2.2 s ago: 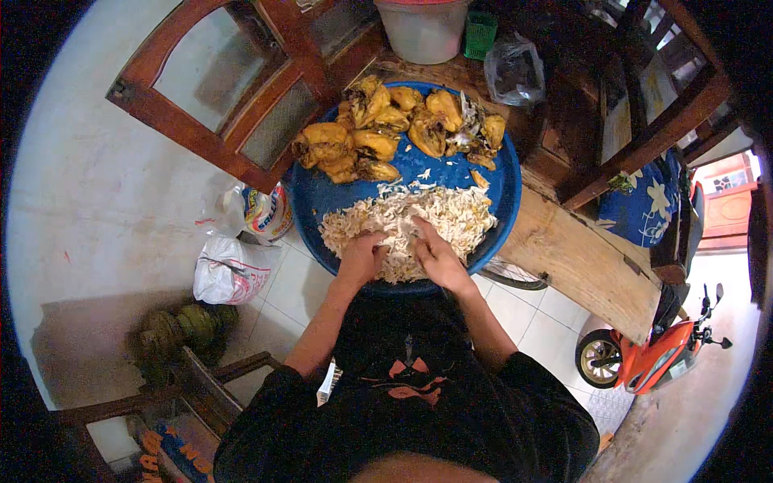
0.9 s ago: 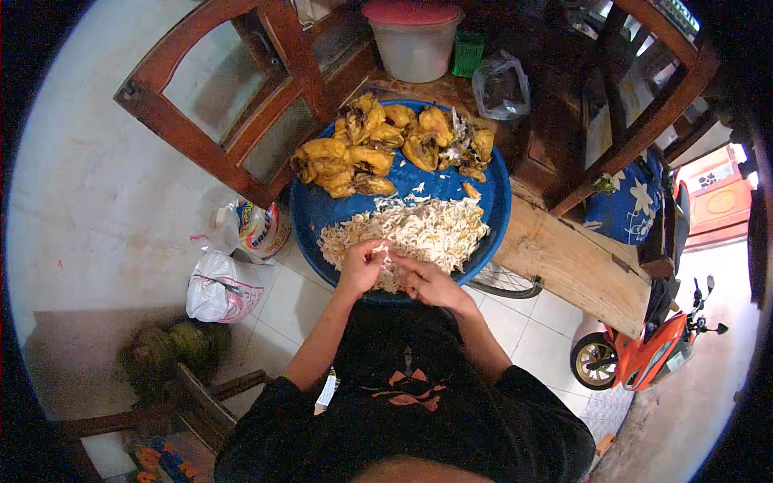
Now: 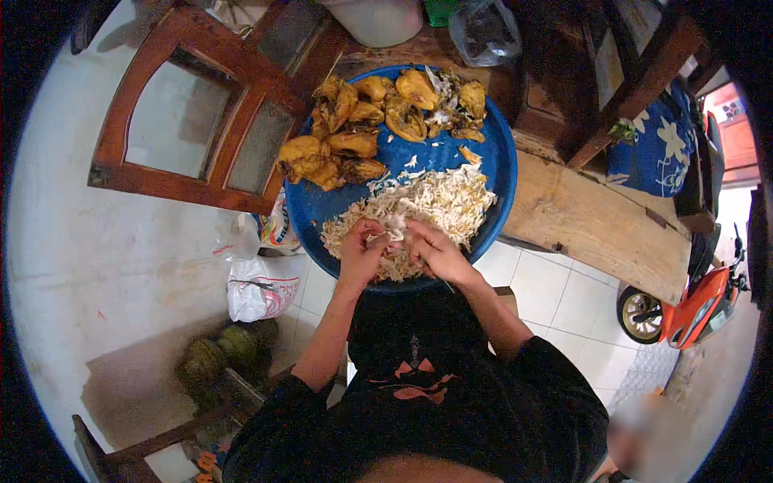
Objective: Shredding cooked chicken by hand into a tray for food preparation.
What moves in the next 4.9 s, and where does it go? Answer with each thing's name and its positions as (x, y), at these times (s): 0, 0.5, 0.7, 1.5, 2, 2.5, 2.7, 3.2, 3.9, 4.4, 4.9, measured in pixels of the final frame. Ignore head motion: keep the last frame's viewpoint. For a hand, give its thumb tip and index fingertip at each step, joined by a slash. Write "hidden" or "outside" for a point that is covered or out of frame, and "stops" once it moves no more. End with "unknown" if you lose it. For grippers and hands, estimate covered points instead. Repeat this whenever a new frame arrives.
small black-handled knife: (442, 280) hidden hidden hidden hidden hidden hidden (421, 214) (420, 215) (448, 220) (448, 220)
small piece of white chicken meat: (389, 234) (384, 239) (377, 239) (375, 246) (369, 238) (352, 253) (352, 254) (337, 247) hidden hidden hidden
left hand: (386, 239)/(382, 229) (388, 247)/(386, 233) (380, 244)/(381, 237) (372, 248)/(367, 235) (375, 242)/(371, 231) (351, 256)/(347, 248) (351, 252)/(348, 243) (352, 245)/(343, 231) (343, 199)/(338, 191) (311, 202)/(310, 197) (275, 171)/(273, 162)
right hand: (411, 240)/(403, 226) (408, 249)/(401, 231) (406, 250)/(400, 229) (390, 257)/(378, 240) (408, 227)/(402, 207) (368, 259)/(357, 248) (376, 237)/(368, 219) (427, 227)/(428, 198) (412, 220)/(416, 195) (363, 293)/(361, 276) (327, 411)/(314, 417)

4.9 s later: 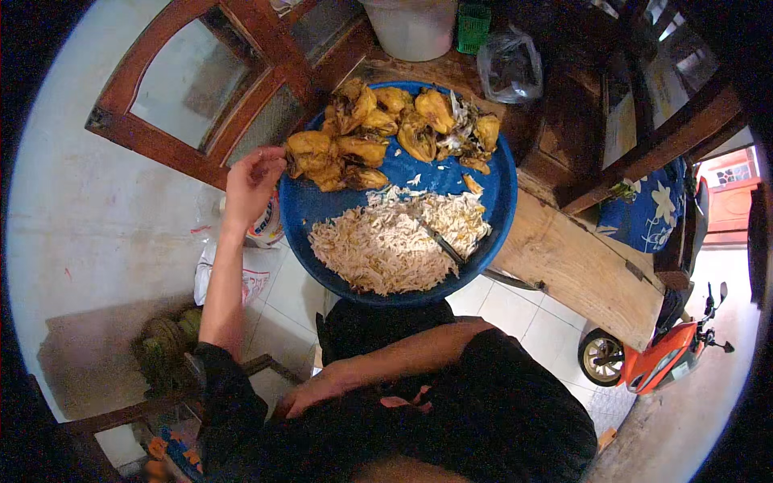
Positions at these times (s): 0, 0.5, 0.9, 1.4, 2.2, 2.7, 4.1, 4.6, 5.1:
small black-handled knife: (442, 243) (442, 243) (442, 243) (442, 243) (443, 243) (439, 238) (455, 232) (476, 206) (491, 215)
green cloth: hidden (345, 258) (379, 261) (519, 377) hidden hidden (514, 382) stops
chicken strip with orange skin: (471, 185) (471, 185) (471, 185) (471, 185) (471, 185) (471, 185) (471, 185) (471, 185) (459, 174)
left hand: (279, 162)/(279, 152) (310, 228)/(311, 210) (387, 278)/(389, 258) (508, 397)/(520, 386) (423, 313)/(429, 301) (489, 410)/(501, 407) (381, 262)/(387, 246) (442, 189)/(442, 178) (458, 181)/(456, 175)
right hand: (295, 417)/(279, 421) (371, 257)/(365, 245) (420, 255)/(408, 247) (351, 219)/(351, 215) (447, 230)/(451, 220) (440, 241)/(440, 222) (456, 229)/(457, 215) (476, 222)/(479, 207) (489, 224)/(492, 216)

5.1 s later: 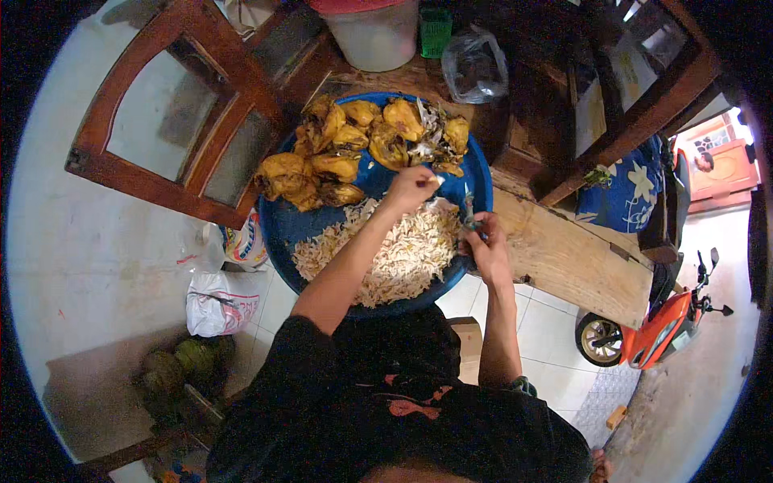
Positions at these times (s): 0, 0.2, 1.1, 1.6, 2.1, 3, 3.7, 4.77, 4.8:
small black-handled knife: (471, 217) (442, 212) (376, 272) (375, 269) (416, 313) (434, 302) (421, 311) (434, 310) (432, 312)
chicken strip with orange skin: (436, 180) (391, 198) (350, 261) (353, 257) (355, 255) (362, 253) stops
left hand: (436, 187)/(433, 181) (389, 196)/(390, 188) (361, 269)/(356, 257) (359, 261)/(353, 252) (367, 263)/(357, 249) stops
right hand: (470, 226)/(472, 218) (437, 227)/(440, 218) (379, 271)/(371, 255) (384, 269)/(371, 250) (383, 265)/(373, 245) (396, 257)/(388, 240) (382, 264)/(372, 246) (389, 264)/(379, 240) (386, 269)/(375, 245)

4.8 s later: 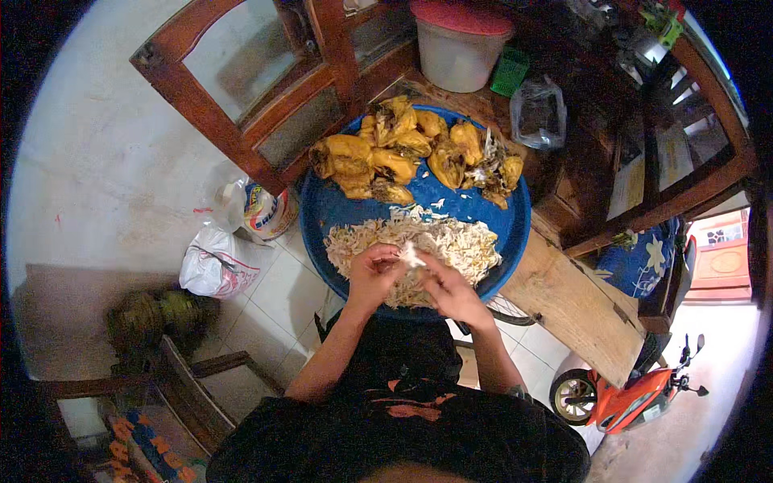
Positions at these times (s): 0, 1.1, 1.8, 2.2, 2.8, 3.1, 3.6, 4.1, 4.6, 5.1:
chicken strip with orange skin: (409, 255) (404, 251) (402, 262) (404, 258) (396, 256) (415, 250) (417, 252) (407, 252) (409, 258) (387, 248)
left hand: (407, 267)/(399, 253) (395, 259)/(390, 249) (394, 261)/(391, 253) (392, 262)/(392, 252) (386, 256)/(382, 251) (404, 263)/(398, 252) (409, 262)/(409, 251) (409, 262)/(403, 261) (402, 261)/(400, 252) (395, 256)/(391, 248)
right hand: (425, 274)/(419, 249) (417, 274)/(413, 257) (413, 275)/(410, 252) (413, 274)/(412, 253) (443, 249)/(445, 239) (430, 265)/(427, 248) (427, 269)/(418, 260) (438, 271)/(430, 256) (420, 275)/(415, 262) (438, 257)/(433, 251)

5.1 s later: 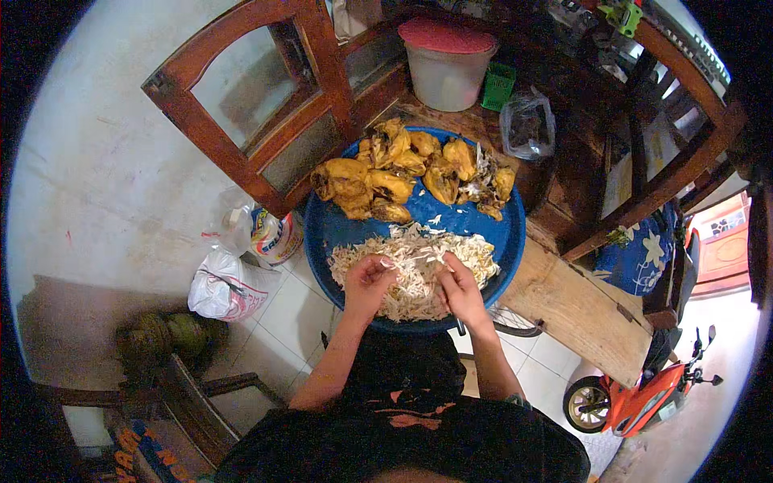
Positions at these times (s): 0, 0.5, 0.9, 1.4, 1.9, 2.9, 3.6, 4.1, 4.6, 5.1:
small black-handled knife: (459, 324) hidden hidden hidden hidden (478, 328) (484, 329) (488, 330) (490, 321) (499, 322)
chicken strip with orange skin: (388, 263) (410, 278) (409, 270) (404, 275) (415, 271) hidden hidden hidden hidden hidden
chicken chunk with yellow skin: hidden hidden hidden hidden hidden (533, 233) (533, 233) (533, 233) (533, 233) (548, 227)
left hand: (396, 270)/(392, 263) (405, 279)/(402, 271) (402, 276)/(400, 267) (395, 281)/(396, 273) (402, 273)/(405, 267) (389, 313)/(380, 313) (417, 282)/(417, 287) (465, 243)/(467, 236) (471, 251)/(476, 236) (479, 249)/(483, 247)
right hand: (436, 269)/(432, 264) (426, 295)/(419, 283) (421, 285)/(418, 269) (423, 280)/(417, 259) (438, 275)/(434, 260) (468, 277)/(465, 281) (448, 291)/(443, 269) (484, 278)/(492, 256) (491, 268)/(496, 251) (503, 269)/(506, 256)

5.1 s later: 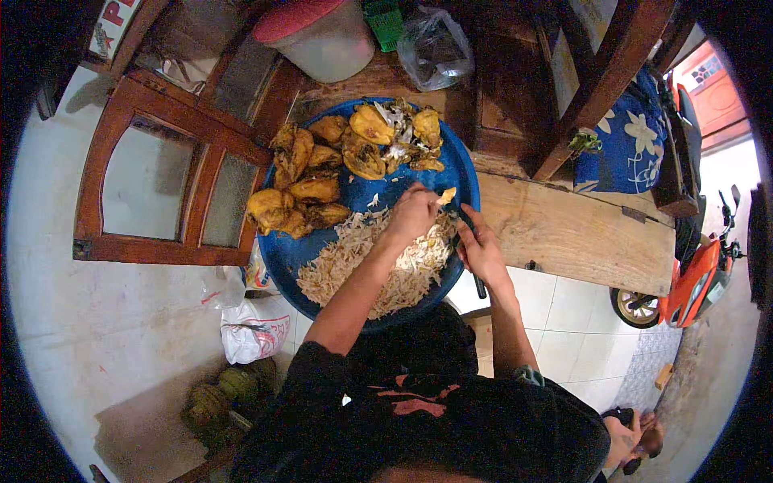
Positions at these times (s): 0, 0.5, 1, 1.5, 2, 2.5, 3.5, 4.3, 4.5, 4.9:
small black-handled knife: (478, 284) (449, 303) (449, 311) (433, 314) (434, 319) (439, 314) (438, 319) (433, 329) (441, 321) (437, 328)
chicken chunk with yellow skin: (446, 197) (349, 255) (282, 323) (226, 366) (209, 381) (241, 360) (250, 337) (252, 344) (271, 333) (250, 345)
left hand: (433, 208)/(438, 203) (384, 234)/(385, 229) (386, 259)/(386, 246) (369, 271)/(364, 262) (361, 273)/(357, 261) (367, 278)/(359, 270) (374, 275)/(374, 277) (373, 278)/(374, 283) (370, 282)/(369, 289) (371, 283)/(371, 287)
right hand: (461, 225)/(461, 207) (407, 252)/(396, 231) (403, 264)/(388, 250) (383, 269)/(374, 253) (380, 276)/(371, 264) (390, 265)/(380, 246) (390, 278)/(377, 261) (382, 280)/(372, 264) (392, 284)/(385, 271) (385, 288)/(373, 273)

